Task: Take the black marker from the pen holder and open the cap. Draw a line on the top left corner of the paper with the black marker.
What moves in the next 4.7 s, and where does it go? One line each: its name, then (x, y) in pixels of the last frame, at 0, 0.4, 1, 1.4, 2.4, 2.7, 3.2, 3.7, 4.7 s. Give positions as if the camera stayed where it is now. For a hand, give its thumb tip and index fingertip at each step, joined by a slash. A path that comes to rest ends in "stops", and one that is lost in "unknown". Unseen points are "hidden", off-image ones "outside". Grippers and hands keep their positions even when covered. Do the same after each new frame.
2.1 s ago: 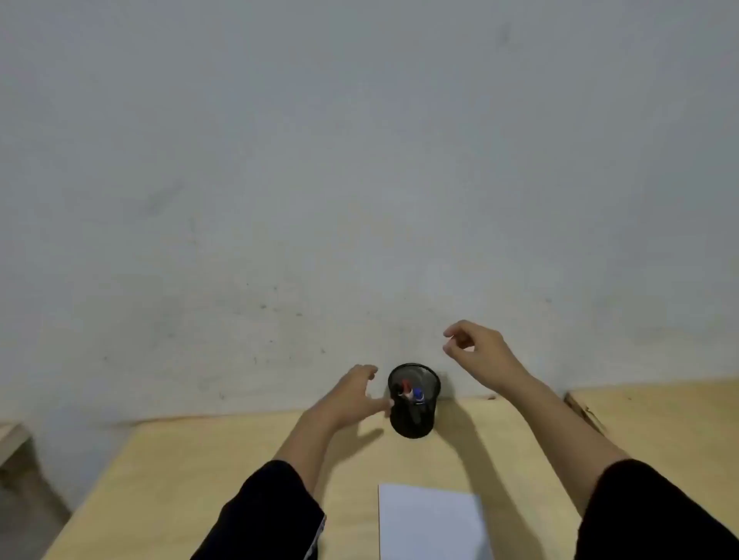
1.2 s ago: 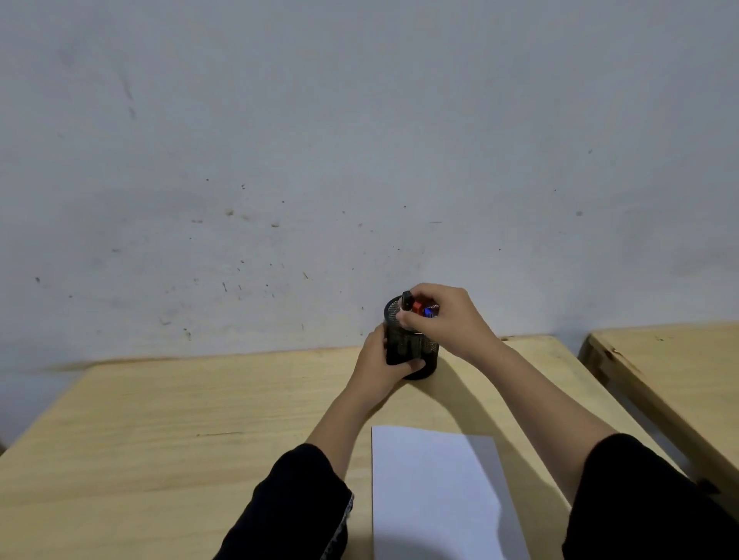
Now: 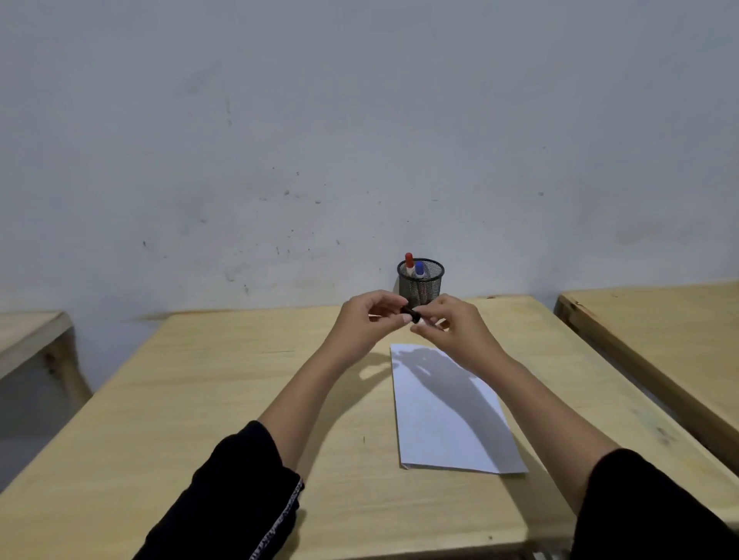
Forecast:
white marker with black tip: (425, 321) (425, 316) (461, 305) (451, 301) (441, 321) (450, 325) (453, 326) (472, 320) (421, 322)
black marker cap: (411, 314) (401, 308) (409, 313) (402, 315) (344, 345) (354, 351) stops
left hand: (409, 316)/(408, 305) (393, 305)/(395, 301) (403, 316)/(405, 310) (400, 322)/(408, 312) (352, 348)/(353, 351) (356, 357)/(354, 357) (356, 357)/(357, 356) (403, 378)/(407, 360) (403, 392)/(398, 364)
right hand: (412, 326)/(404, 315) (412, 320)/(410, 315) (444, 301)/(446, 299) (440, 292)/(434, 300) (425, 325)/(422, 324) (434, 327)/(431, 328) (438, 327)/(434, 329) (459, 316)/(458, 315) (399, 329)/(404, 328)

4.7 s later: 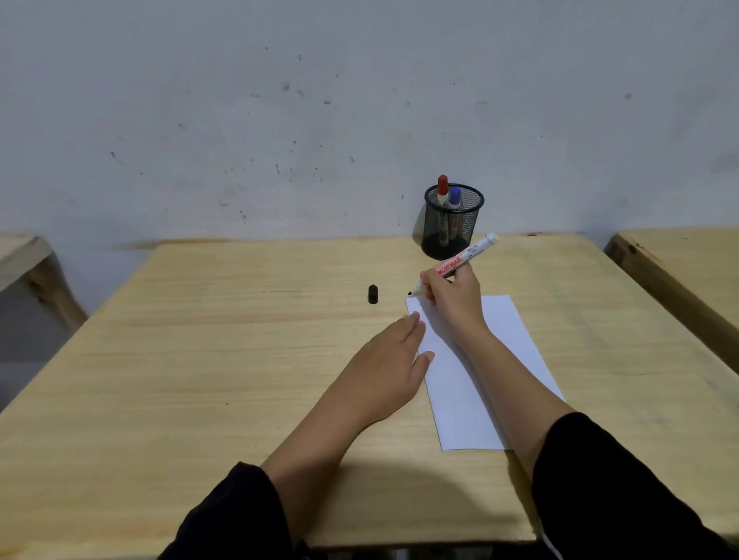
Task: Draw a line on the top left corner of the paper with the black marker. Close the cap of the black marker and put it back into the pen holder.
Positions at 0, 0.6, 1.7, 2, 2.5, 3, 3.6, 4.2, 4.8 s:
white marker with black tip: (454, 264) (450, 262) (514, 244) (514, 263) (509, 250) (518, 252) (514, 257) (464, 238) (518, 161)
black marker cap: (373, 294) (373, 294) (368, 293) (366, 292) (422, 263) (447, 265) (444, 265) (427, 209) (550, 122)
left hand: (429, 348)/(423, 313) (430, 348)/(423, 315) (419, 296)/(417, 272) (366, 293)/(369, 295) (416, 267)/(420, 266) (436, 267)/(442, 262) (433, 265)/(439, 262) (421, 205)/(426, 199) (438, 230)/(428, 224)
right hand: (426, 272)/(432, 270) (424, 271)/(429, 268) (473, 244)/(478, 245) (475, 264)/(479, 264) (465, 248)/(473, 249) (470, 252)/(480, 250) (463, 257)/(474, 256) (481, 264)/(484, 253) (499, 165)/(508, 159)

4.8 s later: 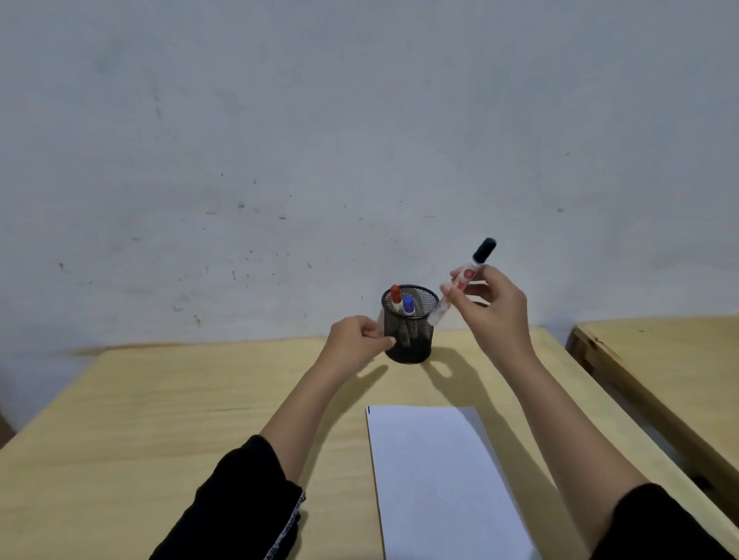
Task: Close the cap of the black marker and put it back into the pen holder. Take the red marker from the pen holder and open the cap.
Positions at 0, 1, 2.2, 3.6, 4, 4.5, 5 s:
white marker with black tip: (462, 281) (420, 306) hidden (414, 317) stops
black marker cap: (485, 249) (422, 294) hidden (418, 297) stops
white marker with red tip: (398, 311) (398, 311) (417, 281) (427, 387) (442, 380) (426, 377) (451, 381)
red marker cap: (396, 293) (396, 293) (421, 254) (349, 379) (367, 381) (350, 383) (318, 405)
left hand: (394, 338)/(384, 331) (423, 334)/(406, 308) (386, 322)/(384, 309) (340, 375)/(342, 370) (356, 379)/(368, 371) (337, 370)/(355, 373) (325, 410)/(326, 416)
right hand: (445, 283)/(453, 278) (411, 310)/(411, 299) (414, 271)/(415, 255) (429, 395)/(438, 381) (419, 373)/(417, 371) (405, 387)/(400, 369) (429, 383)/(427, 373)

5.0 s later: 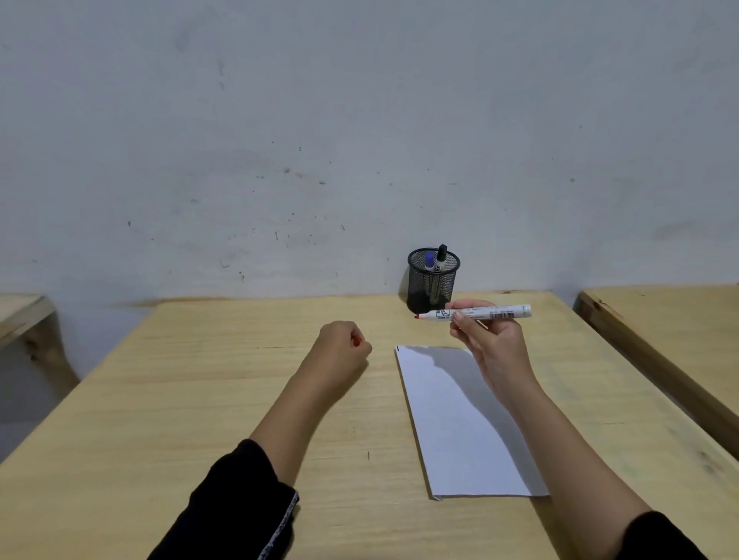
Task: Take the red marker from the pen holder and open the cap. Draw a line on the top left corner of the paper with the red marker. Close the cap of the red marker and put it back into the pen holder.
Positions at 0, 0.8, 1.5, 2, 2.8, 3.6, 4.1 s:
white marker with red tip: (473, 313) (462, 310) (439, 320) (435, 320) (448, 321) (499, 308) (493, 304)
red marker cap: (356, 341) (372, 352) (372, 352) (372, 352) (372, 352) (395, 328) (413, 310)
left hand: (361, 345)/(362, 351) (421, 380)/(421, 355) (420, 395)/(418, 374) (421, 395)/(419, 375) (421, 394)/(419, 376) (367, 341)/(372, 352) (402, 309)/(407, 307)
right hand: (454, 316)/(452, 308) (432, 310)/(442, 306) (414, 329)/(419, 329) (409, 328)/(412, 327) (421, 324)/(427, 324) (468, 303)/(471, 305) (460, 299)/(460, 299)

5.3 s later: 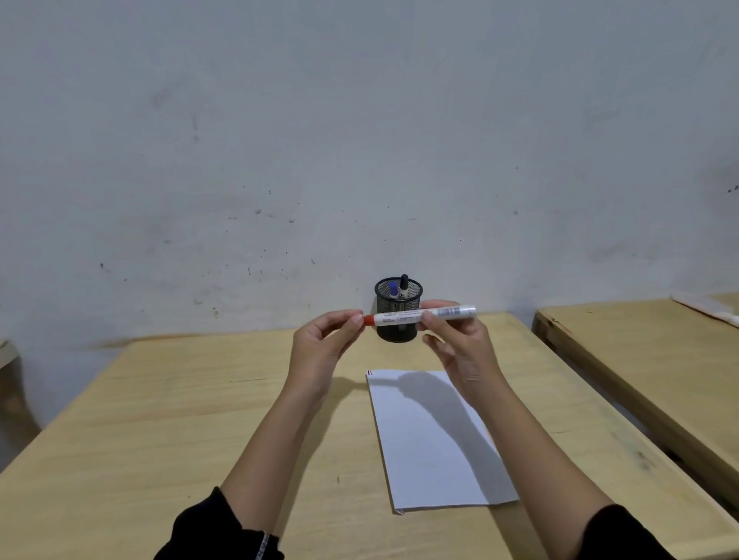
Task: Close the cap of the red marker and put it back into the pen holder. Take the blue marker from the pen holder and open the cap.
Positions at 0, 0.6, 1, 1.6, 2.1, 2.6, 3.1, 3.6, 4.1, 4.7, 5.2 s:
white marker with red tip: (419, 315) (413, 310) (447, 256) (415, 291) (403, 299) stops
red marker cap: (366, 320) (407, 274) (461, 227) (421, 273) (402, 287) stops
white marker with blue tip: (394, 300) (394, 300) (394, 300) (394, 300) (394, 300) (383, 293) (408, 257) (426, 305) (408, 329) (441, 325) (446, 317)
blue marker cap: (394, 289) (394, 289) (394, 289) (394, 289) (394, 289) (382, 282) (421, 236) (417, 288) (375, 316) (389, 325) (361, 330)
left hand: (362, 321)/(364, 315) (408, 266)/(407, 257) (393, 303)/(371, 287) (414, 307)/(395, 296) (408, 312)/(395, 297) (409, 312)/(395, 287) (403, 314)/(386, 303) (388, 284)/(395, 283) (369, 311)/(374, 307) (381, 320)/(386, 322) (352, 319)/(366, 333)
right hand: (418, 319)/(420, 309) (408, 329)/(410, 318) (429, 267)/(437, 261) (406, 293)/(403, 287) (397, 300)/(395, 293) (382, 292)/(386, 289) (413, 247)/(415, 239) (416, 302)/(417, 295) (414, 343)/(409, 335) (406, 319)/(407, 318) (409, 322)/(407, 313)

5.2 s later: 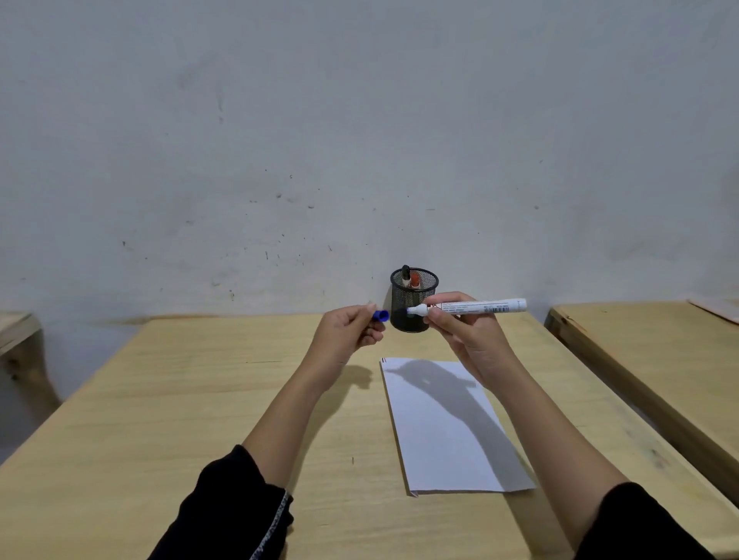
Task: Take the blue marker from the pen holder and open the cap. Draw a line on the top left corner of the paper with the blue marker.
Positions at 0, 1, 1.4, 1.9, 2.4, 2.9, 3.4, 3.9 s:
white marker with blue tip: (466, 307) (477, 330) (479, 333) (474, 337) (454, 330) (424, 336) (420, 336) (418, 337)
blue marker cap: (380, 316) hidden hidden (358, 354) stops
left hand: (372, 305)/(385, 320) (374, 353)/(363, 370) (368, 350)/(361, 369) (364, 357)/(350, 363) (407, 387)/(404, 370) (404, 398)/(397, 396) (406, 399)/(402, 376) (405, 401)/(401, 378)
right hand: (430, 309)/(428, 301) (441, 332)/(441, 327) (443, 334)/(442, 330) (440, 338)/(439, 335) (423, 333)/(421, 331) (398, 343)/(401, 342) stops

